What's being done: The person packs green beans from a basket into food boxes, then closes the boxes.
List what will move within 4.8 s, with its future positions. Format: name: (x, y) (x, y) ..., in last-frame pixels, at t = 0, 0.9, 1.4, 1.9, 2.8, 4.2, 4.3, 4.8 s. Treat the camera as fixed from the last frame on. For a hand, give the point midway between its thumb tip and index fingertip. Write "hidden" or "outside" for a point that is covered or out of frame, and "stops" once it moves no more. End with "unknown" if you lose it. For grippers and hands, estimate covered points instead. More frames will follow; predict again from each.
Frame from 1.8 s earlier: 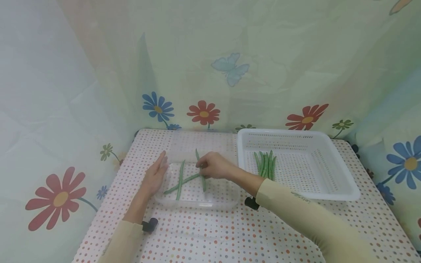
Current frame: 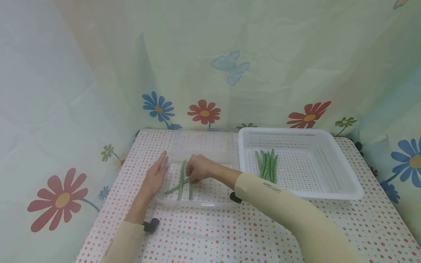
right hand: (198, 180) (200, 182) (199, 181) (200, 166) (209, 150) (238, 142) (240, 141) (250, 137)

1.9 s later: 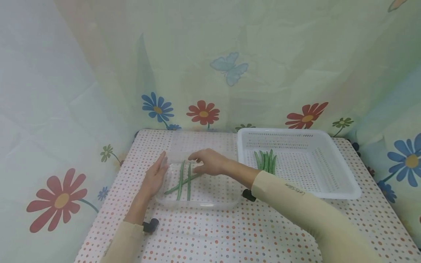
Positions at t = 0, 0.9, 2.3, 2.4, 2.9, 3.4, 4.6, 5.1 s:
right hand: (200, 166) (209, 151) (237, 143) (239, 142) (248, 137) (253, 139) (268, 169) (270, 171)

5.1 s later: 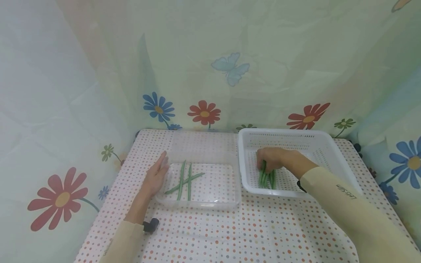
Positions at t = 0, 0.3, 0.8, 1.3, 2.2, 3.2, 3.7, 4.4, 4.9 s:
green bean: (262, 169) (262, 169) (262, 167) (260, 164) (256, 153) (253, 147) (245, 145) (229, 148) (220, 154)
right hand: (271, 171) (271, 172) (272, 172) (270, 168) (264, 155) (257, 144) (250, 138) (235, 141) (225, 149)

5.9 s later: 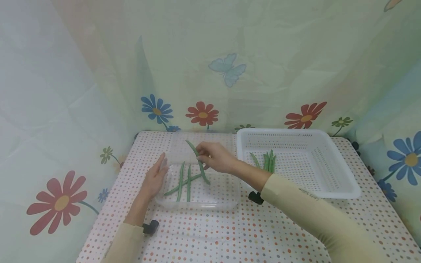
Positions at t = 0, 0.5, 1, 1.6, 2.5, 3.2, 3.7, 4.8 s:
green bean: (200, 161) (193, 167) (192, 171) (195, 177) (194, 182) stops
right hand: (206, 157) (199, 163) (199, 166) (203, 171) (205, 179) (203, 173) (202, 171) (226, 153)

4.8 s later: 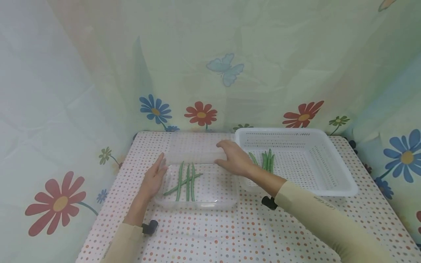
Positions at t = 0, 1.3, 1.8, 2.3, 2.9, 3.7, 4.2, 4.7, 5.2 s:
green bean: (264, 165) (264, 165) (264, 165) (264, 165) (262, 170) (261, 169) (257, 163) (254, 162) (252, 157)
right hand: (225, 153) (264, 148) (266, 154) (269, 163) (271, 171) (272, 170) (267, 163) (264, 163) (261, 158)

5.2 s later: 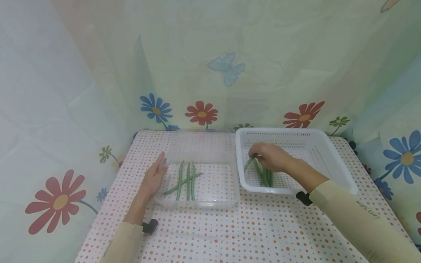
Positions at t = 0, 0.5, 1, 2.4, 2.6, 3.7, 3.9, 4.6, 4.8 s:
green bean: (253, 157) (249, 148) (243, 145) (215, 157) (212, 158) (200, 173) (200, 174) (198, 179) (198, 180)
right hand: (262, 158) (257, 150) (248, 145) (222, 153) (218, 154) (206, 168) (206, 169) (204, 174) (204, 175)

